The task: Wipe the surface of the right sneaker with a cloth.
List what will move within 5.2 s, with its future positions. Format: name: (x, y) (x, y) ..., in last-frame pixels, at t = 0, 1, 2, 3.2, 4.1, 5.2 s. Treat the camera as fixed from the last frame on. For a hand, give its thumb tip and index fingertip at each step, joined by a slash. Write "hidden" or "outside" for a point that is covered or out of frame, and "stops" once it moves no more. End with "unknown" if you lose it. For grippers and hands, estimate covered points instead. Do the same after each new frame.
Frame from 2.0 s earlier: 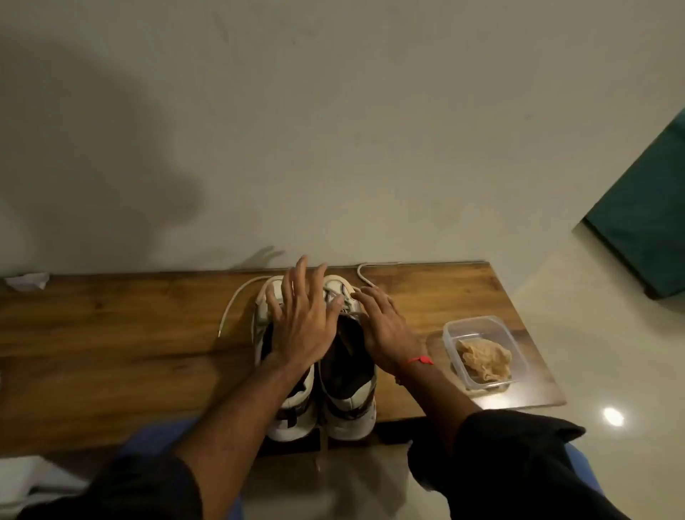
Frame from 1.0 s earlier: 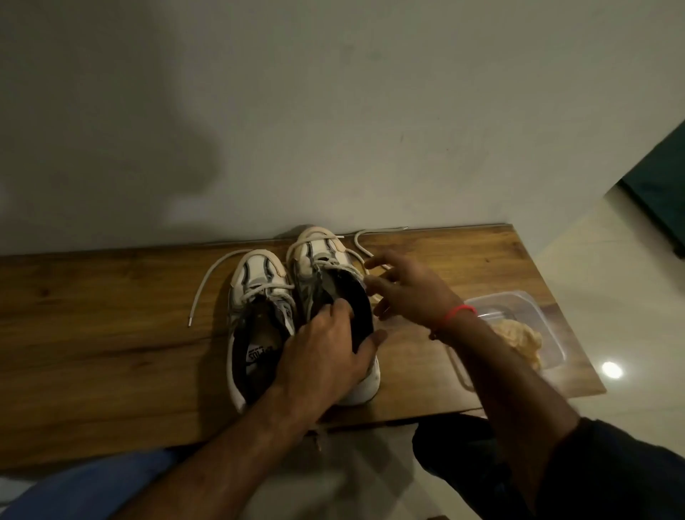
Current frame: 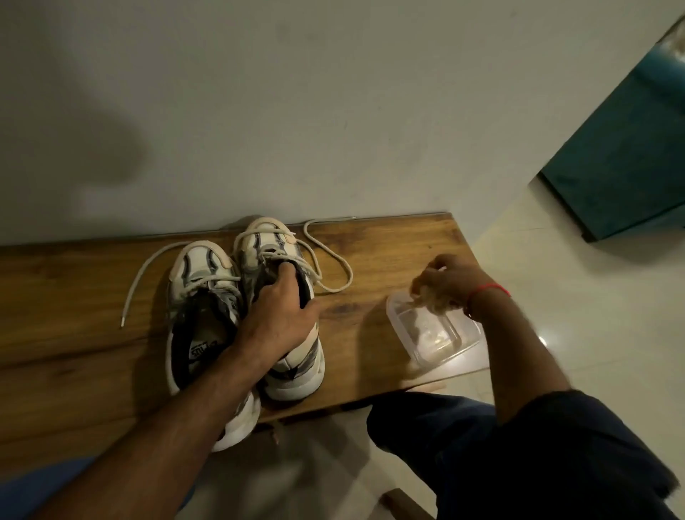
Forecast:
white and grey sneaker: (280, 306) (281, 297) (292, 303) (298, 302) (315, 330) (282, 316)
beige cloth: (430, 297) (280, 246) (291, 262) (303, 268) (346, 242) (263, 310)
left hand: (320, 293)/(300, 283) (264, 255)/(281, 261) (266, 252)/(288, 251) (265, 253)/(287, 248) (302, 275)/(315, 282) (255, 267)/(267, 276)
right hand: (420, 278)/(423, 279) (286, 283)/(272, 252) (314, 270)/(302, 262) (313, 270)/(304, 263) (362, 245)/(352, 236) (286, 310)/(277, 306)

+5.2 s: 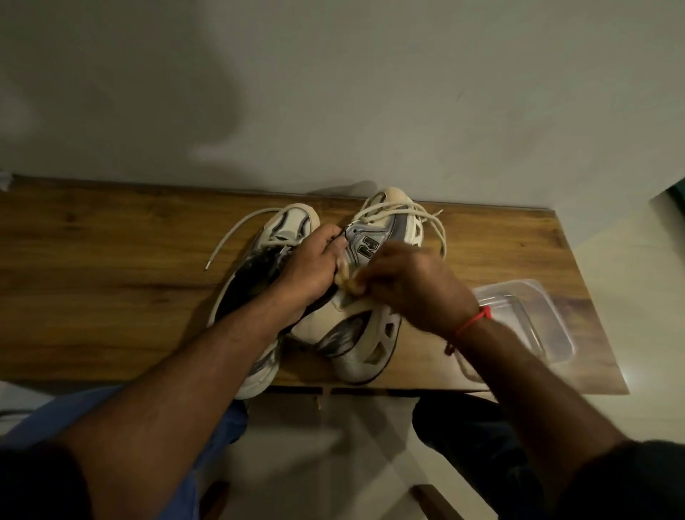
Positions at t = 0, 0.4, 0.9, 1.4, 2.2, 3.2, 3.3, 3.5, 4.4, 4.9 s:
white and grey sneaker: (364, 289) (360, 288) (361, 283) (381, 300) (385, 303) (392, 265) (393, 266) (391, 265) (373, 232) (383, 228)
beige cloth: (348, 279) (356, 277) (356, 275) (415, 220) (429, 221) (427, 248) (428, 249) (426, 248) (347, 244) (339, 269)
left hand: (342, 235)/(351, 247) (338, 235)/(348, 246) (336, 235)/(346, 249) (369, 244)/(372, 261) (374, 252)/(376, 266) (393, 279)/(381, 300) (400, 300)/(385, 307) (404, 307)/(393, 296) (335, 192)/(357, 207) (349, 195)/(366, 217)
right hand: (369, 284)/(360, 278) (374, 277)/(367, 269) (373, 268)/(366, 262) (437, 221)/(426, 212) (453, 224)/(442, 217) (432, 249)/(424, 239) (431, 244)/(423, 236) (429, 246)/(420, 236) (360, 249)/(353, 239) (351, 265)/(341, 257)

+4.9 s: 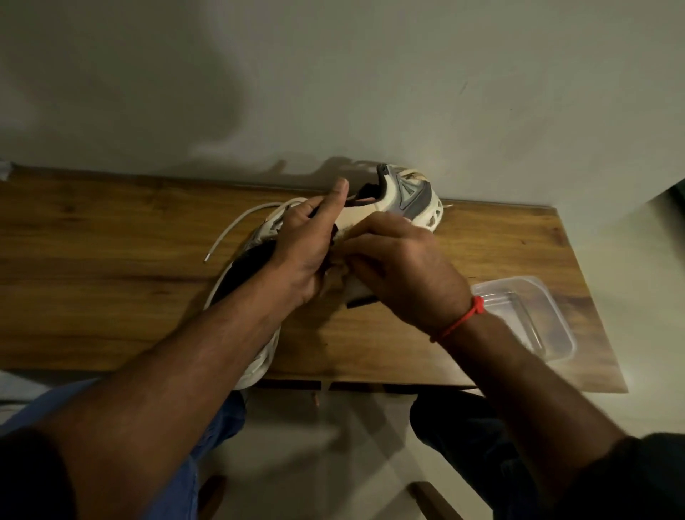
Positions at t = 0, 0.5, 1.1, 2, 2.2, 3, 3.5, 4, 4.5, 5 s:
white and grey sneaker: (383, 220) (380, 223) (365, 240) (367, 243) (369, 235) (365, 243) (372, 240) (377, 248) (374, 244) (390, 287)
beige cloth: (338, 261) (326, 257) (379, 234) (363, 230) (345, 249) (364, 222) (403, 212) (359, 219) (420, 232) (420, 214)
left hand: (349, 186)/(366, 208) (332, 185)/(347, 216) (333, 181)/(339, 206) (338, 186)/(349, 214) (334, 188)/(342, 220) (336, 180)/(337, 218) (336, 190)/(349, 220) (346, 185)/(356, 232) (324, 179)/(352, 209) (365, 223)/(375, 246)
right hand: (350, 257)/(341, 248) (338, 268)/(328, 261) (385, 225)/(368, 204) (371, 236)/(365, 226) (359, 254)/(350, 243) (372, 241)/(368, 225) (407, 219)/(402, 209) (373, 228)/(366, 220) (419, 227)/(416, 217) (429, 217)/(422, 207)

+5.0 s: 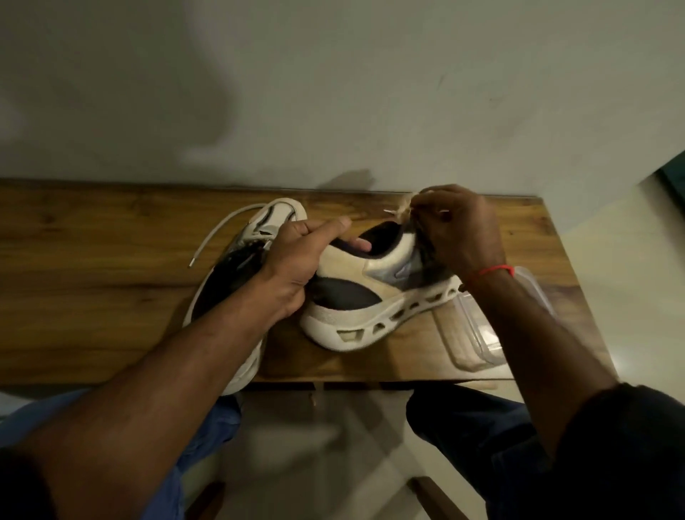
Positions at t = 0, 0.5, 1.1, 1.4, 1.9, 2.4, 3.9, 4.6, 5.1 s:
white and grey sneaker: (377, 284) (367, 267) (365, 261) (367, 239) (358, 261) (355, 262) (384, 288) (374, 288) (366, 253)
beige cloth: (406, 209) (423, 186) (412, 217) (320, 269) (394, 234) (382, 257) (452, 216) (420, 220) (454, 253)
left hand: (349, 221)/(360, 244) (320, 205)/(335, 229) (303, 194)/(327, 220) (292, 187)/(314, 209) (338, 205)/(337, 248) (375, 263)/(359, 243) (388, 272)/(381, 260) (382, 265)/(374, 256) (358, 229)/(346, 228)
right hand: (414, 211)/(407, 202) (422, 187)/(426, 165) (426, 225)/(416, 211) (339, 273)/(327, 267) (402, 235)/(392, 230) (384, 249)/(377, 239) (470, 209)/(458, 203) (423, 218)/(417, 202) (451, 250)/(447, 233)

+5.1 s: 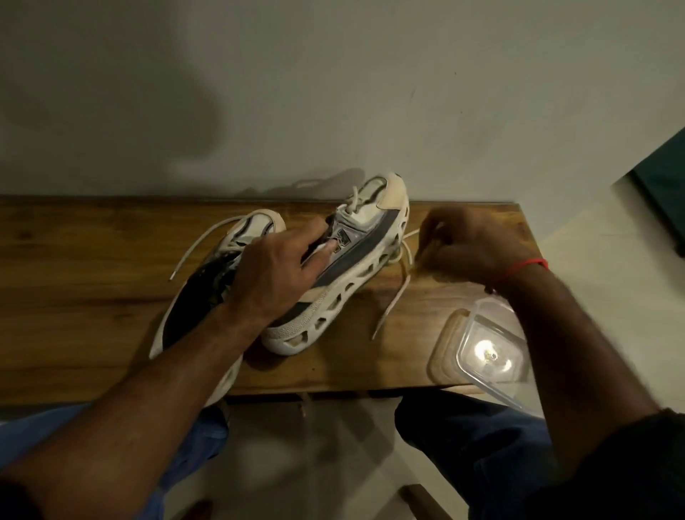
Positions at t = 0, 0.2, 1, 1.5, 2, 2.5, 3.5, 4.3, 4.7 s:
white and grey sneaker: (340, 263) (345, 278) (335, 282) (348, 293) (344, 284) (334, 272) (337, 279) stops
beige cloth: (426, 261) (419, 224) (377, 257) (379, 227) (408, 212) (345, 237) (358, 216) (390, 225) (379, 218)
left hand: (331, 239)/(320, 238) (347, 255)/(338, 252) (339, 255)/(328, 257) (353, 274)/(350, 267) (346, 253)/(339, 239) (328, 231)/(312, 235) (332, 241)/(318, 245) (335, 241)/(321, 246) (342, 244)/(326, 246)
right hand: (424, 257)/(418, 241) (415, 216)/(419, 200) (375, 239)/(366, 232) (398, 224)/(389, 220) (422, 206)/(417, 198) (353, 240)/(349, 234) (375, 226)/(365, 219) (396, 218)/(390, 214) (398, 216)/(389, 212)

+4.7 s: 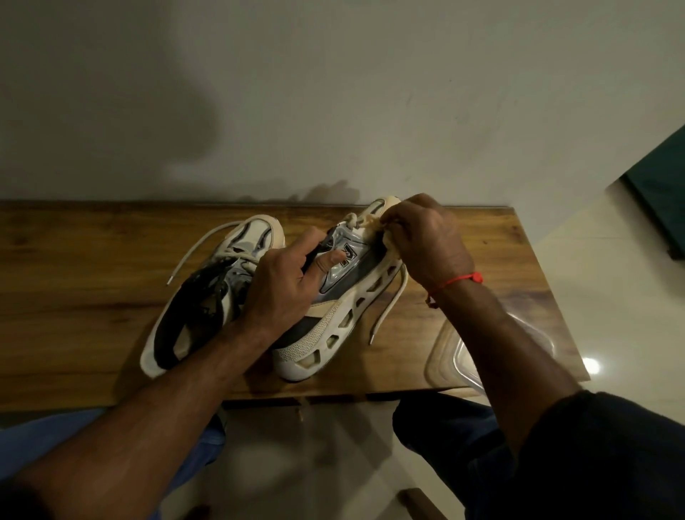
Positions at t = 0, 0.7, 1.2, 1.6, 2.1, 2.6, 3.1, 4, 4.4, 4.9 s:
white and grey sneaker: (338, 287) (338, 306) (331, 301) (325, 283) (349, 235) (363, 231) (328, 176) (347, 208) (344, 194) (352, 209)
beige cloth: (377, 223) (363, 236) (366, 253) (316, 251) (383, 181) (380, 136) (338, 176) (356, 137) (358, 166) (379, 155)
left hand: (340, 249)/(325, 250) (345, 255)/(332, 262) (329, 268)/(322, 289) (321, 219)/(314, 259) (325, 190)/(344, 220) (355, 172)/(365, 221) (313, 144)/(302, 189) (336, 177)/(350, 189) (325, 164)/(348, 172) (342, 172)/(352, 192)
right hand: (396, 220)/(387, 217) (373, 244)/(364, 235) (365, 239)/(361, 236) (319, 263)/(310, 258) (401, 176)/(399, 165) (411, 148)/(407, 125) (347, 198)/(347, 178) (374, 154)/(374, 140) (369, 172)/(378, 164) (379, 171)/(381, 159)

